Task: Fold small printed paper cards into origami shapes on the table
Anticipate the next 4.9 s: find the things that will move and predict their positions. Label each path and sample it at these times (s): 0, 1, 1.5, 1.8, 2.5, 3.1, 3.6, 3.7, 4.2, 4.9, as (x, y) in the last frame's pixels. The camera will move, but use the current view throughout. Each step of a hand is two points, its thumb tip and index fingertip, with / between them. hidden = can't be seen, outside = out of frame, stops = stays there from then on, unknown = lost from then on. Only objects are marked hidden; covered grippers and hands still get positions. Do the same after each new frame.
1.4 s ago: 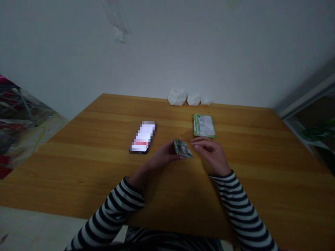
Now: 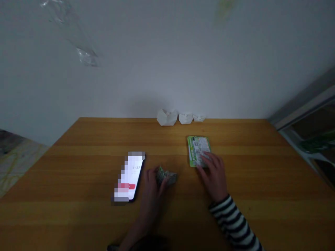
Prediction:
left hand: (164, 176)/(159, 169) (165, 182)/(165, 176) (167, 185)/(168, 178) (170, 185)/(171, 178) (170, 184)/(172, 178) (170, 186)/(173, 179) (171, 186)/(173, 179) (171, 186)/(173, 179) (171, 185)/(173, 179) (173, 183)/(168, 171)
right hand: (199, 166)/(200, 157) (197, 164)/(195, 157) (190, 162)/(195, 153) (187, 161)/(195, 153) (186, 161)/(195, 152) (189, 158)/(198, 148) stops

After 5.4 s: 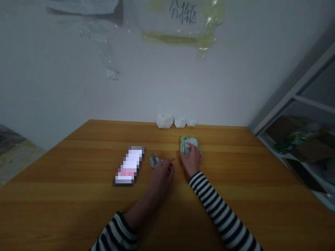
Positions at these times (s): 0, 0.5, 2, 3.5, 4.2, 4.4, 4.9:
green and white printed paper card: (190, 145) (190, 147) (191, 146) (173, 165) stops
left hand: (173, 166)/(175, 159) (184, 155)/(187, 151) (188, 151)/(189, 147) (167, 165)/(169, 160) (166, 166)/(167, 160) (166, 166)/(170, 165) (165, 166)/(169, 168)
right hand: (185, 153)/(188, 144) (192, 156)/(189, 149) (190, 152)/(188, 151) (180, 171)/(180, 173) (179, 170)/(179, 171) (181, 169)/(180, 173) (180, 170)/(181, 175)

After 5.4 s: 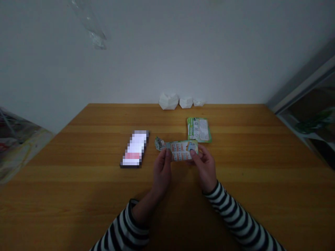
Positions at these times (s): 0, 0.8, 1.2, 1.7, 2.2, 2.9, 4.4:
left hand: (170, 151)/(174, 154) (169, 150)/(173, 150) (173, 149)/(174, 147) (176, 148)/(181, 154) (175, 147)/(180, 158) (177, 154)/(180, 159) (181, 155)/(179, 161)
right hand: (191, 151)/(192, 146) (187, 155)/(187, 150) (187, 153)/(188, 157) (183, 155)/(191, 146) (180, 158)/(187, 144) (187, 160)/(186, 160) (187, 159)/(186, 157)

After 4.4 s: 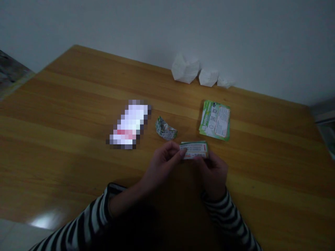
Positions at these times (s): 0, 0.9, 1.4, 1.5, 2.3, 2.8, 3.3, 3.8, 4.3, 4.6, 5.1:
green and white printed paper card: (194, 150) (194, 152) (192, 153) (192, 153) (188, 161) (187, 157) (188, 154) (186, 152) (188, 150) (184, 158) (181, 163)
left hand: (188, 151)/(182, 156) (188, 152)/(191, 150) (187, 151)/(190, 151) (187, 150)/(189, 150) (191, 152)/(187, 163) (187, 148)/(187, 158) (191, 151)/(183, 160) (188, 147)/(185, 158) (189, 150)/(190, 151) (187, 147)/(188, 152) (189, 152)/(182, 163)
right hand: (194, 156)/(192, 153) (194, 154)/(197, 162) (197, 152)/(204, 138) (198, 151)/(205, 136) (193, 154)/(193, 161) (193, 153)/(192, 159) (196, 151)/(193, 159) (195, 150)/(192, 159) (194, 152)/(198, 134) (198, 153)/(189, 148) (187, 165)/(186, 145)

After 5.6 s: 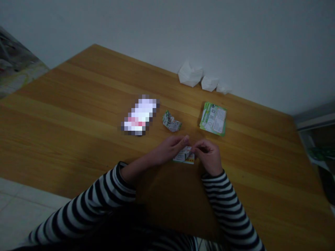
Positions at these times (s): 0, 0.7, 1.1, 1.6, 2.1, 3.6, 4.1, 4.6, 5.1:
green and white printed paper card: (185, 155) (189, 140) (184, 141) (183, 143) (181, 143) (193, 137) (187, 152) (193, 136) (195, 136)
left hand: (192, 139)/(190, 150) (194, 144)/(192, 146) (188, 136)/(184, 138) (186, 135)/(180, 138) (188, 136)/(176, 129) (192, 141)/(191, 147) (187, 147)/(188, 139) (189, 141)/(192, 138) (192, 140)/(190, 138)
right hand: (190, 147)/(194, 151) (196, 140)/(199, 148) (192, 142)/(192, 136) (190, 142)/(190, 135) (189, 142)/(193, 135) (183, 155)/(188, 134) (187, 158)/(184, 152) (192, 143)/(192, 140) (191, 142)/(193, 144)

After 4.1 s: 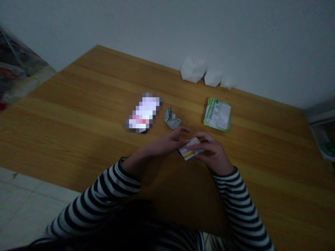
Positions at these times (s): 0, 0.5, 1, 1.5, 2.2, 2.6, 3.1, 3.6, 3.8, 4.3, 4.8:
green and white printed paper card: (191, 149) (197, 133) (200, 132) (200, 133) (200, 133) (197, 133) (200, 136) (195, 138) (194, 136) (191, 139) (193, 136)
left hand: (191, 143)/(192, 135) (194, 137)/(196, 134) (196, 136)/(194, 135) (196, 133)/(196, 127) (195, 133)/(197, 132) (191, 129)/(193, 128) (195, 134)/(193, 128) (188, 133)/(188, 122) (186, 131)/(187, 120) (187, 129)/(188, 126) (198, 136)/(195, 138)
right hand: (192, 155)/(188, 149) (196, 140)/(196, 137) (195, 138)/(197, 141) (200, 133)/(201, 141) (202, 133)/(199, 141) (199, 134)/(196, 142) (199, 134)/(205, 131) (187, 136)/(197, 125) (192, 137)/(199, 123) (193, 140)/(189, 130) (195, 137)/(195, 135)

